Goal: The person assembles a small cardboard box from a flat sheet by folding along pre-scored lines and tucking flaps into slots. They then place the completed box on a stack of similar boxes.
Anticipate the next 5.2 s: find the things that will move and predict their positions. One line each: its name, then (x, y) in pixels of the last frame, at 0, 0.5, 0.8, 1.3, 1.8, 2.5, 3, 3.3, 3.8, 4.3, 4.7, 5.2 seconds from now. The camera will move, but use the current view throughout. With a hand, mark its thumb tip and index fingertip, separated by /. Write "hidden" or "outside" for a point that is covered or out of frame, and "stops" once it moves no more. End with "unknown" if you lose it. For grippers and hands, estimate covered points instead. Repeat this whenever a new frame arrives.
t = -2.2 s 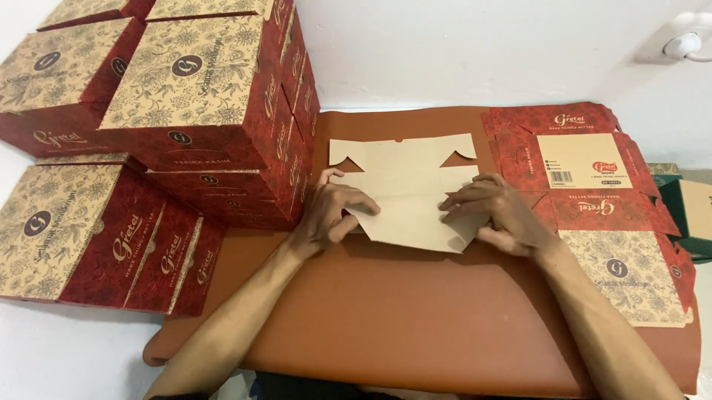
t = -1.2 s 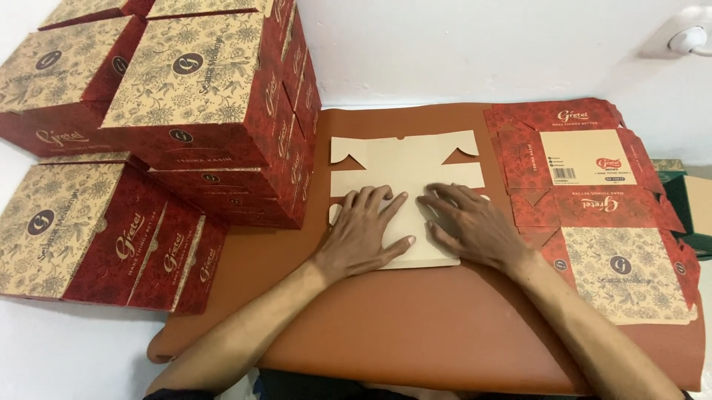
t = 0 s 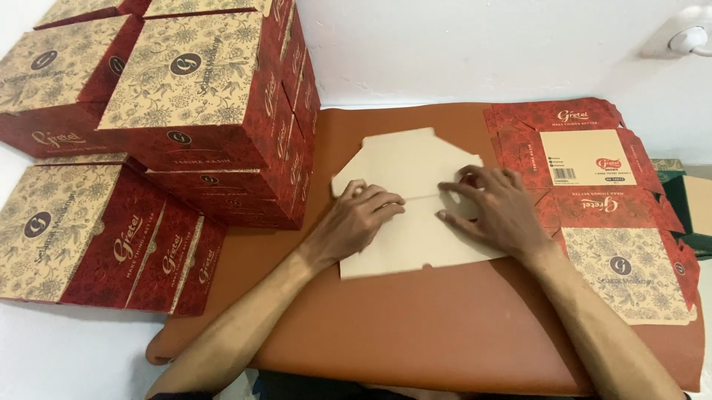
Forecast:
red and tan folding cardboard box: (417, 206) (421, 193) (411, 178) (413, 173) (408, 173) (408, 173) (409, 173) (407, 171) (414, 170) (423, 169) stops
left hand: (388, 213)/(397, 213) (404, 256)/(401, 176) (392, 222)/(381, 173) (385, 208)/(379, 190) (371, 183)/(370, 173) (378, 206)/(384, 202) (365, 230)/(362, 229) (389, 243)/(404, 183) (366, 202)/(375, 199) (389, 208)/(378, 197) (390, 213)/(394, 183) (392, 215)/(395, 188)
right hand: (442, 217)/(444, 188) (465, 183)/(469, 158) (481, 172)/(485, 166) (482, 188)/(467, 170) (435, 219)/(433, 215) (437, 226)/(415, 226) (428, 232)/(415, 225) (435, 231)/(421, 196) (430, 239)/(432, 198) (442, 202)/(436, 191) (442, 205)/(432, 192) (440, 210)/(431, 194)

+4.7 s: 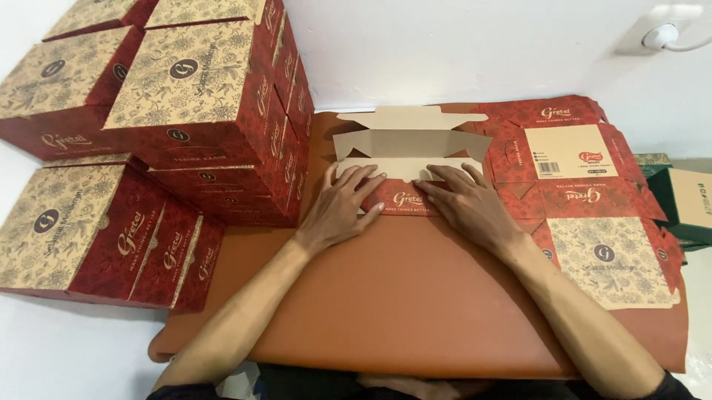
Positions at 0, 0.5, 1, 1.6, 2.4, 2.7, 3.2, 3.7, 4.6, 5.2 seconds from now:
red and tan folding cardboard box: (409, 166) (412, 167) (413, 171) (411, 173) (411, 172) (411, 167) (409, 161) (409, 160) (411, 169) (413, 185)
left hand: (381, 206)/(384, 178) (382, 208)/(384, 183) (381, 208)/(385, 184) (381, 209)/(384, 185) (381, 208)/(385, 185) (383, 211)/(385, 183) (377, 213)/(395, 185) (400, 237)/(410, 207) (392, 237)/(389, 232) (389, 238)/(400, 211)
right hand: (430, 198)/(420, 185) (428, 202)/(420, 188) (428, 204)/(419, 189) (428, 205)/(418, 190) (427, 204)/(419, 189) (429, 203)/(420, 188) (421, 208)/(409, 190) (420, 208)/(409, 193) (483, 143)/(470, 171) (461, 171)/(458, 167)

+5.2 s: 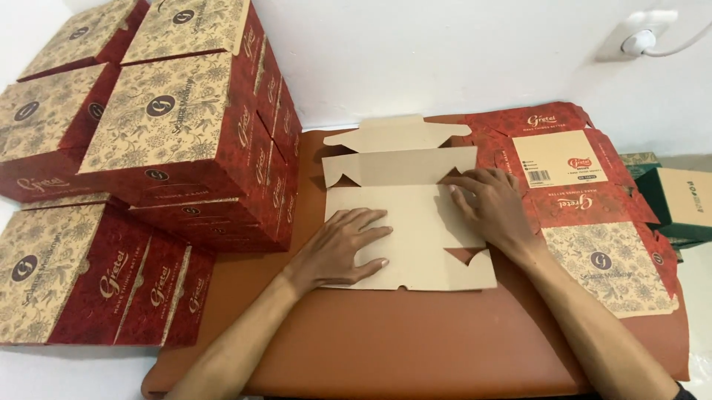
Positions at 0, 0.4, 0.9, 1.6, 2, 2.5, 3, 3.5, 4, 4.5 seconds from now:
left hand: (382, 262)/(392, 233) (387, 262)/(393, 233) (389, 264)/(392, 234) (389, 271)/(388, 231) (358, 224)/(348, 196) (350, 201)/(343, 190) (363, 230)/(368, 210) (357, 217)/(359, 210) (362, 257)/(360, 249) (364, 267)/(350, 248)
right hand: (452, 188)/(449, 184) (465, 179)/(450, 158) (470, 203)/(455, 142) (417, 220)/(426, 200) (414, 233)/(422, 197) (415, 234)/(414, 194) (413, 235)/(401, 204) (421, 239)/(388, 224) (418, 237)/(392, 223) (411, 238)/(396, 220)

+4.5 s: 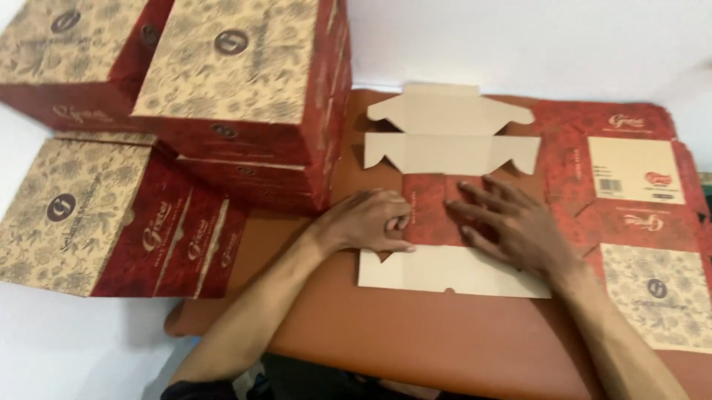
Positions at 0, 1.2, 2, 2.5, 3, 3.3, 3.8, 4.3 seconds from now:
left hand: (406, 252)/(395, 229) (429, 253)/(435, 214) (426, 251)/(435, 202) (426, 235)/(424, 175) (439, 249)/(446, 188) (402, 219)/(405, 178) (398, 212)/(397, 181) (388, 214)/(405, 176)
right hand: (461, 230)/(448, 208) (468, 235)/(458, 196) (468, 235)/(459, 198) (463, 234)/(462, 208) (468, 232)/(463, 210) (463, 250)/(464, 209) (505, 195)/(510, 161) (533, 176)/(539, 141)

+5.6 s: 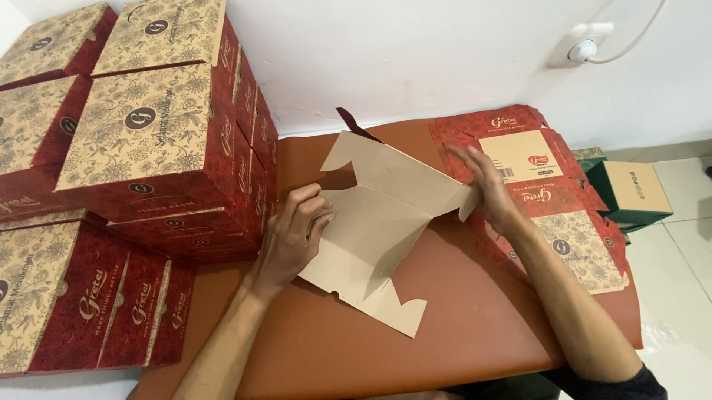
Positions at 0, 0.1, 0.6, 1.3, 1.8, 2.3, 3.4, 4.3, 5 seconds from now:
red and tan folding cardboard box: (378, 222) (377, 221) (401, 206) (407, 184) (404, 189) (390, 181) (380, 173) (374, 176) (375, 179)
left hand: (330, 217)/(329, 207) (328, 213)/(325, 203) (360, 273)/(366, 232) (363, 233)/(362, 222) (368, 230)/(375, 216) (353, 225)/(353, 207) (360, 227)/(361, 211) (360, 227)/(362, 211) (376, 236)/(375, 217)
right hand: (473, 149)/(449, 143) (463, 161)/(440, 154) (471, 172)/(469, 129) (409, 216)/(403, 206) (393, 228)/(384, 216) (419, 229)/(408, 194) (404, 206)/(409, 203) (396, 211)/(387, 210) (388, 227)/(379, 212)

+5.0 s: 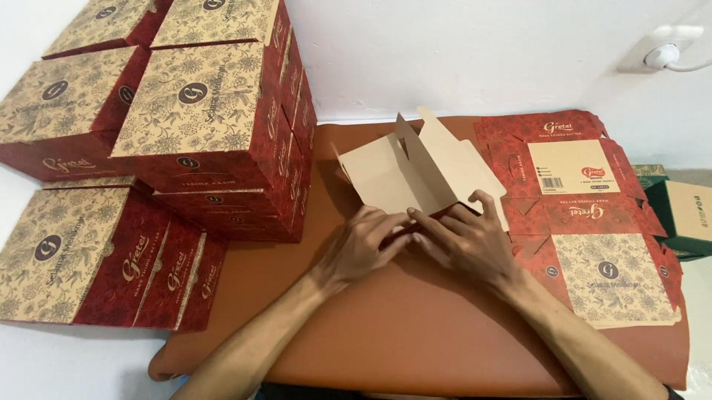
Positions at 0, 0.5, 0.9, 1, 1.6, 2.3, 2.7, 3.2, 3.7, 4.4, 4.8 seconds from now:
red and tan folding cardboard box: (414, 178) (407, 191) (405, 194) (408, 195) (413, 185) (402, 179) (403, 179) (400, 181) (400, 176) (406, 178) (410, 169)
left hand: (408, 236)/(409, 217) (354, 203)/(372, 192) (343, 230)/(378, 217) (351, 226)/(374, 222) (361, 250)/(392, 219) (380, 218)/(384, 212) (376, 218)/(380, 217) (376, 216)/(376, 205) (395, 227)/(411, 197) (396, 226)/(405, 193) (381, 213)/(402, 193)
right hand: (421, 229)/(414, 212) (468, 204)/(464, 192) (472, 197)/(454, 191) (415, 257)/(412, 241) (475, 228)/(473, 216) (439, 234)/(448, 232) (435, 227)/(438, 223) (463, 231)/(471, 232) (438, 214)/(439, 215) (431, 221)/(445, 228) (441, 207)/(446, 193)

